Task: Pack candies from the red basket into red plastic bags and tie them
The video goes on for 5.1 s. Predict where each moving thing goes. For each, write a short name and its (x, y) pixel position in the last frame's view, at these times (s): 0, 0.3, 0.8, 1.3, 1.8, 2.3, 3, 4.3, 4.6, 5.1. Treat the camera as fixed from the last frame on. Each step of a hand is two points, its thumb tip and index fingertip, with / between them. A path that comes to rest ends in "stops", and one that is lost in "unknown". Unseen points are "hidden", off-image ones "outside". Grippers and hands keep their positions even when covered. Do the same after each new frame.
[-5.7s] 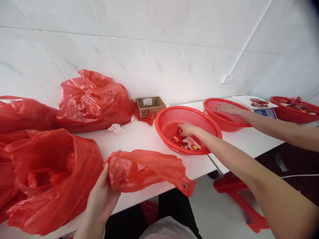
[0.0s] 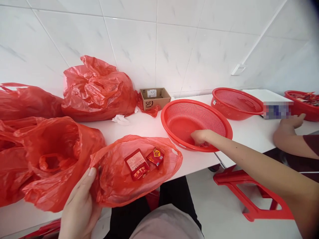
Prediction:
red plastic bag: (136, 169) (135, 169) (130, 171) (131, 168) (118, 170) (126, 160) (140, 155) (149, 161) (150, 163) (152, 164)
small red and yellow candy: (198, 143) (186, 135) (128, 179) hidden hidden hidden hidden hidden hidden hidden
left hand: (97, 165)/(100, 157) (94, 166)/(99, 158) (97, 184)/(89, 177) (21, 116)/(49, 115) (146, 115)/(139, 135) (143, 132)/(138, 141) (134, 136)/(138, 129) (144, 153)/(140, 137) (145, 159)/(143, 146) (149, 162)/(146, 147)
right hand: (199, 149)/(197, 147) (188, 138)/(188, 137) (166, 156)/(164, 145) (165, 93)/(168, 85) (107, 105)/(112, 98) (141, 132)/(141, 130) (149, 118)/(153, 121) (155, 153)/(155, 148) (162, 152)/(162, 154) (158, 152)/(159, 142)

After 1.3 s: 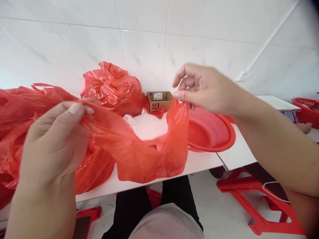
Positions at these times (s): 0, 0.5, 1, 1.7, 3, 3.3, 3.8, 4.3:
red plastic bag: (145, 153) (137, 151) (141, 146) (149, 147) (155, 157) (156, 158) (157, 160) (156, 163)
left hand: (68, 106)/(85, 106) (159, 111)/(152, 127) (155, 125)/(150, 133) (145, 130)/(148, 124) (151, 148)/(148, 133) (151, 154)/(150, 142) (154, 158)/(152, 144) (157, 161)/(156, 149)
right hand: (176, 93)/(178, 87) (132, 100)/(136, 95) (155, 123)/(155, 121) (158, 116)/(161, 119) (161, 149)/(160, 145) (167, 149)/(167, 151) (163, 149)/(164, 140) (161, 153)/(162, 144)

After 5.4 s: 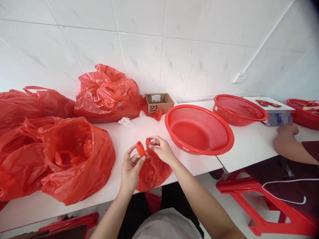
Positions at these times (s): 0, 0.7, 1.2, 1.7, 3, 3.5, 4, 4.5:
red plastic bag: (152, 169) (149, 153) (162, 161) (150, 158) (146, 164) (151, 165) stops
right hand: (150, 147)/(148, 140) (154, 151)/(150, 148) (144, 135)/(139, 133) (167, 123)/(166, 124) (150, 155)/(148, 155) (156, 156)/(154, 157) (154, 155)/(154, 158) (151, 173)/(150, 155)

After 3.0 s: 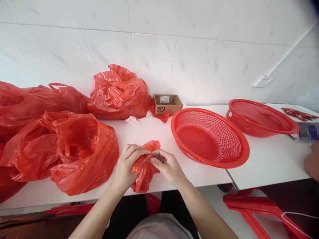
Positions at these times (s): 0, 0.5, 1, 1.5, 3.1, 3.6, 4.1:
red plastic bag: (146, 167) (151, 168) (149, 168) (150, 168) hidden outside hidden
left hand: (145, 157)/(150, 154) (148, 161)/(152, 158) (141, 158)/(145, 158) (139, 158)/(141, 164) unknown
right hand: (151, 159)/(149, 158) (157, 160)/(155, 161) (155, 159)/(154, 162) (149, 177)/(150, 158) (159, 173)/(160, 172) (158, 173)/(158, 172) (230, 141)/(231, 135)

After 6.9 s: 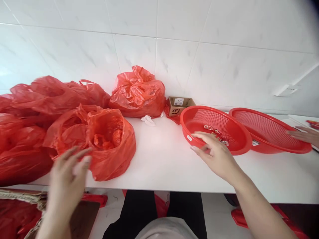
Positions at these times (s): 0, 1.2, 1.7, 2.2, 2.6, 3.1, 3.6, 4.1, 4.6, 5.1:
red plastic bag: hidden (139, 123) (171, 161) (178, 167) (183, 173) (181, 166) (172, 161) (173, 165) (186, 175) (182, 168)
red and orange snack packet: (217, 137) (217, 137) (217, 137) (217, 137) (217, 137) (217, 137) (217, 137) (217, 137) (213, 137) (204, 133)
left hand: (90, 158)/(93, 150) (113, 163)/(105, 160) (155, 158)/(156, 163) (178, 177)/(182, 170) (169, 159)/(169, 159) (158, 157)/(159, 159) (144, 149)/(147, 145) (155, 159)/(160, 146) (164, 164)/(169, 152) (166, 150)/(162, 138)
right hand: (194, 148)/(193, 137) (157, 115)/(153, 114) (186, 151)/(185, 149) (193, 160)/(191, 155) (195, 167)/(191, 163) (215, 167)/(206, 158) (194, 182)/(181, 160) (187, 168)/(187, 164) (210, 141)/(207, 135) (202, 132)/(198, 122)

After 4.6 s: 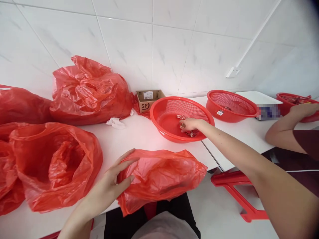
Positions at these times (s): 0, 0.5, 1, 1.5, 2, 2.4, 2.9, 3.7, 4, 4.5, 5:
red plastic bag: (160, 177) (157, 170) (147, 158) (149, 159) (151, 165) (152, 162) (150, 167) (144, 171) (145, 167) (144, 166) hidden
red and orange snack packet: (184, 126) (170, 128) (161, 151) stops
dark red snack packet: (192, 133) (192, 133) (192, 133) (192, 133) (191, 130) (191, 132) (157, 146) (151, 164) stops
red and white candy strip: (181, 117) (181, 117) (181, 117) (181, 117) (181, 117) (181, 117) (181, 117) (181, 117) (181, 117) (182, 121) (146, 152)
left hand: (134, 175)/(140, 157) (135, 157)/(131, 142) (116, 164)/(125, 150) (121, 175)/(110, 161) (120, 174)/(118, 163) (119, 174)/(114, 161) (119, 170)/(116, 170) (116, 169)/(112, 170) (116, 168)/(113, 169) (113, 165)/(109, 167) unknown
right hand: (182, 131)/(179, 125) (169, 127)/(163, 117) (168, 154)/(161, 147) (190, 135)/(187, 127) (191, 135)/(189, 132) (192, 139)/(189, 135) (158, 153)/(159, 146) (151, 145)/(145, 137) (179, 112)/(178, 105) (182, 126)/(179, 122) (156, 142)/(148, 141)

